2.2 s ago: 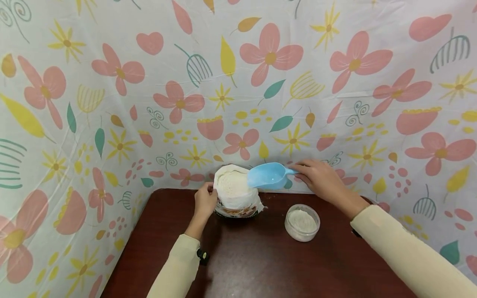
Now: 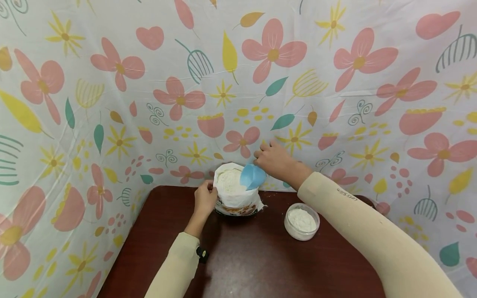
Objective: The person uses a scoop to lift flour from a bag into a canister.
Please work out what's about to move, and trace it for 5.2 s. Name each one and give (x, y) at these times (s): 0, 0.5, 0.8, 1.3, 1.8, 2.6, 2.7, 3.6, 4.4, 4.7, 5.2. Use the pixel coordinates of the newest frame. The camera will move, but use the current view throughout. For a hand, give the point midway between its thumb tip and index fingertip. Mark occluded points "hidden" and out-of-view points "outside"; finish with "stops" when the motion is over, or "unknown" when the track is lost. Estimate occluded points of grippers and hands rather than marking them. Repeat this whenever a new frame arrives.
light blue plastic scoop: (253, 176) (249, 178) (246, 179) (242, 178) (240, 179) (238, 180) (238, 179) (243, 177) (251, 175) (253, 174) (255, 177)
right hand: (268, 164) (265, 167) (264, 169) (263, 170) (260, 173) (258, 177) (258, 178) (266, 172) (277, 172) (281, 174) (284, 179)

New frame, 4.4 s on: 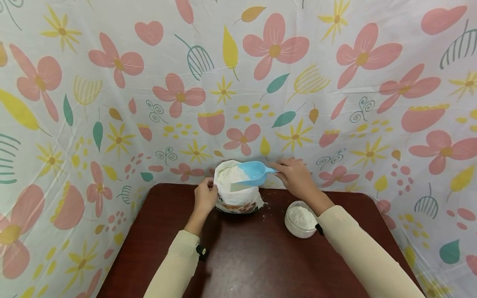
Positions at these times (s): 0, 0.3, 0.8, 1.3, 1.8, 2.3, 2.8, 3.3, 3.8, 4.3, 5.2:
light blue plastic scoop: (252, 173) (254, 172) (256, 175) (257, 175) (264, 178) (279, 183) (294, 192) (309, 200) (321, 207) stops
right hand: (278, 170) (281, 172) (284, 177) (287, 177) (295, 181) (309, 186) (325, 197) (342, 205) (350, 207) (351, 208) (346, 204)

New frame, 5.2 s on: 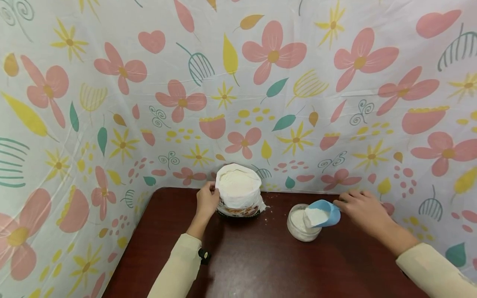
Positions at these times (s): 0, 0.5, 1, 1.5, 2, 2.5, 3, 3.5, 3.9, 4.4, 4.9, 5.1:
light blue plastic scoop: (323, 213) (323, 212) (322, 210) (323, 209) (326, 209) (325, 207) (327, 209) (326, 212) (323, 214) (320, 210) (313, 197) (308, 194)
right hand: (348, 206) (345, 203) (343, 201) (344, 199) (345, 198) (346, 197) (356, 204) (356, 212) (355, 220) (353, 219) (346, 208) (341, 203)

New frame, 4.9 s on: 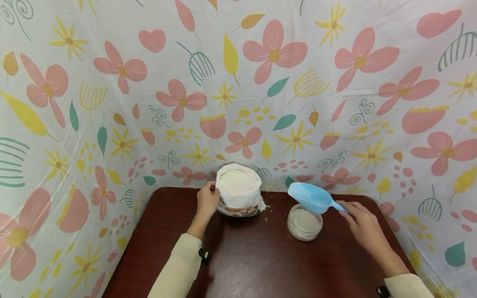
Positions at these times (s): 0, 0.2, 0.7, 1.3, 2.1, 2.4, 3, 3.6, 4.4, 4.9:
light blue plastic scoop: (313, 197) (308, 193) (294, 179) (273, 164) (259, 166) (258, 167) (257, 172) (256, 174) (253, 177) (252, 177)
right hand: (346, 207) (341, 203) (328, 186) (306, 163) (282, 157) (277, 153) (269, 156) (262, 155) (261, 162) (265, 167)

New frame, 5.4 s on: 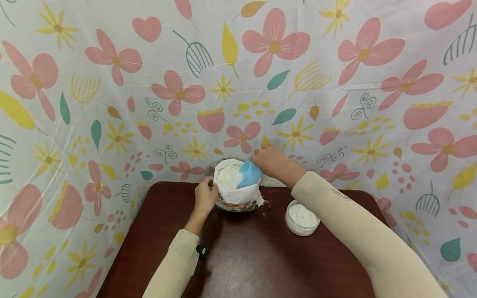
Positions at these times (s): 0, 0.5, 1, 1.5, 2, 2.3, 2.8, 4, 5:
light blue plastic scoop: (248, 174) (247, 174) (244, 174) (242, 175) (239, 174) (237, 175) (236, 175) (239, 174) (250, 170)
right hand: (266, 163) (269, 164) (269, 166) (267, 169) (263, 171) (261, 171) (259, 171) (264, 172) (280, 172)

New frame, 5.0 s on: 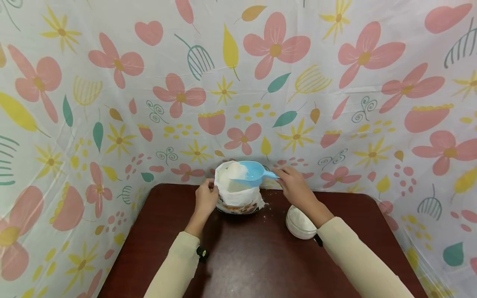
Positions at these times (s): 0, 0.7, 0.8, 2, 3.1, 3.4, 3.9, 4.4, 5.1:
light blue plastic scoop: (250, 172) (262, 178) (264, 179) (309, 196) (323, 209) stops
right hand: (281, 174) (294, 183) (296, 183) (347, 205) (351, 205) (350, 205) (346, 204) (344, 202) (343, 199)

